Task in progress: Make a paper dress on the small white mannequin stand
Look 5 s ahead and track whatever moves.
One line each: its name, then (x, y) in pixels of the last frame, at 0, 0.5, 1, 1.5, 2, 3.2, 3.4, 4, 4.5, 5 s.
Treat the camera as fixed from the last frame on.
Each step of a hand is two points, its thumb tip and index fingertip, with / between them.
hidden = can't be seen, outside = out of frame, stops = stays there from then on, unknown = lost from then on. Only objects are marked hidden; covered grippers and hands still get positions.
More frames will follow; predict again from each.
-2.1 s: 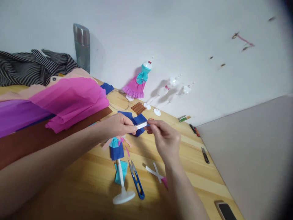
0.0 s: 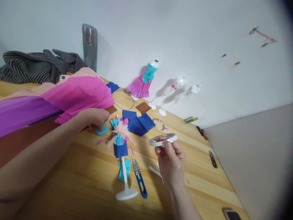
white tape roll: (163, 140) (162, 140) (161, 139) (159, 138) (160, 139) (152, 112) (152, 112) (156, 127) (155, 130) (155, 130)
blue thread snips: (140, 178) (140, 178) (140, 178) (140, 178) (140, 178) (141, 177) (148, 170) (162, 159) (160, 156) (159, 155)
left hand: (98, 129)/(98, 127) (102, 127)/(101, 128) (108, 123)/(105, 124) (142, 143)/(141, 148) (137, 143)/(138, 149) (144, 120)/(144, 123) (145, 122)/(143, 126) (148, 137)/(145, 142) (145, 138)/(143, 145) (145, 138)/(142, 145)
right hand: (166, 141)/(160, 139) (165, 142)/(159, 140) (164, 142)/(158, 140) (160, 144)/(155, 140) (160, 145)/(155, 141) (140, 177)/(146, 181) (149, 170)/(151, 176) (160, 153)/(150, 143) (158, 147)/(147, 147) (158, 147)/(147, 148)

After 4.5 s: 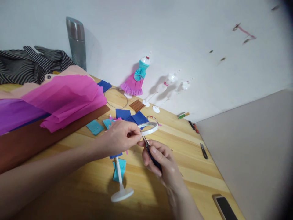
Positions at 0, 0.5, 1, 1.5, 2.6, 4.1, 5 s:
white tape roll: (147, 128) (147, 129) (148, 131) (150, 132) (149, 131) (148, 149) (144, 144)
blue thread snips: (152, 155) (151, 153) (149, 152) (148, 152) (148, 154) (143, 184) (143, 184)
right hand: (150, 146)/(140, 146) (150, 145)/(140, 147) (149, 143)/(141, 149) (147, 143)/(141, 149) (145, 146)/(139, 150) (153, 155)/(147, 161) (134, 141)/(131, 146)

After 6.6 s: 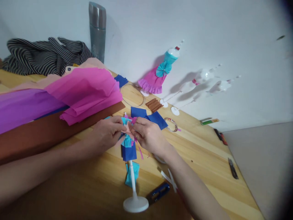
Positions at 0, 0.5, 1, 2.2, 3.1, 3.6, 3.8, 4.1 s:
left hand: (123, 129)/(128, 134) (124, 130)/(126, 135) (127, 132)/(129, 137) (127, 137)/(131, 136) (124, 137)/(129, 135) (123, 138)/(128, 136) (123, 138)/(128, 136) (121, 128)/(122, 131)
right hand: (133, 130)/(132, 133) (131, 130)/(130, 133) (134, 130)/(132, 134) (135, 129)/(132, 132) (136, 129)/(133, 134) (136, 132)/(132, 139) stops

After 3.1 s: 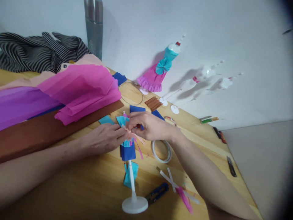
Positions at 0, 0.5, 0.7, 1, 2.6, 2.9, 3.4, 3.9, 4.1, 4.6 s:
left hand: (122, 137)/(127, 135) (121, 138)/(127, 136) (121, 138)/(127, 136) (119, 128)/(120, 131) (116, 128)/(115, 137) (109, 119)/(118, 121) (109, 125)/(110, 128) (118, 121)/(115, 127) (126, 129)/(123, 134) (125, 132)/(124, 135)
right hand: (134, 128)/(131, 134) (134, 132)/(130, 138) (134, 132)/(130, 137) (135, 132)/(131, 137) (131, 135)/(133, 134) (130, 134)/(133, 134) (138, 133)/(137, 135) (143, 134)/(141, 137) (142, 134)/(140, 137) (138, 136)/(135, 140)

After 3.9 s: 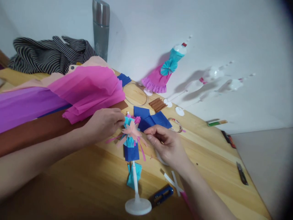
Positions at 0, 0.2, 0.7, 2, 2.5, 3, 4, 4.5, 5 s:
left hand: (123, 121)/(120, 127) (130, 129)/(127, 134) (129, 133)/(128, 136) unknown
right hand: (147, 135)/(146, 138) (146, 135)/(144, 137) (142, 136)/(139, 140) (142, 137)/(137, 140) (141, 137)/(135, 137) (140, 137)/(136, 137) (139, 136)/(131, 134) (139, 137)/(131, 138) (144, 139)/(138, 140)

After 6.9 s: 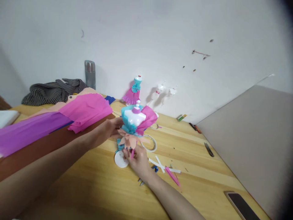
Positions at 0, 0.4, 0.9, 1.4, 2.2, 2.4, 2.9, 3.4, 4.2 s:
blue thread snips: (152, 172) (152, 172) (152, 172) (152, 172) (152, 172) (152, 172) (152, 172) (146, 176) (145, 173)
white mannequin stand with blue-skirted paper dress and peach flower: (130, 138) (125, 144) (116, 158) (115, 162) (115, 168) (115, 168) (114, 168) (115, 167) (116, 164)
left hand: (119, 122)/(131, 126) (119, 114)/(133, 125) (111, 127)/(119, 139) unknown
right hand: (124, 149)/(126, 156) (122, 154)/(125, 160) (113, 177)/(124, 177) (130, 170)/(144, 173) (126, 158)/(131, 167) (124, 160)/(129, 169) (133, 173)/(134, 177) (151, 174)/(147, 176) (141, 164)/(134, 167)

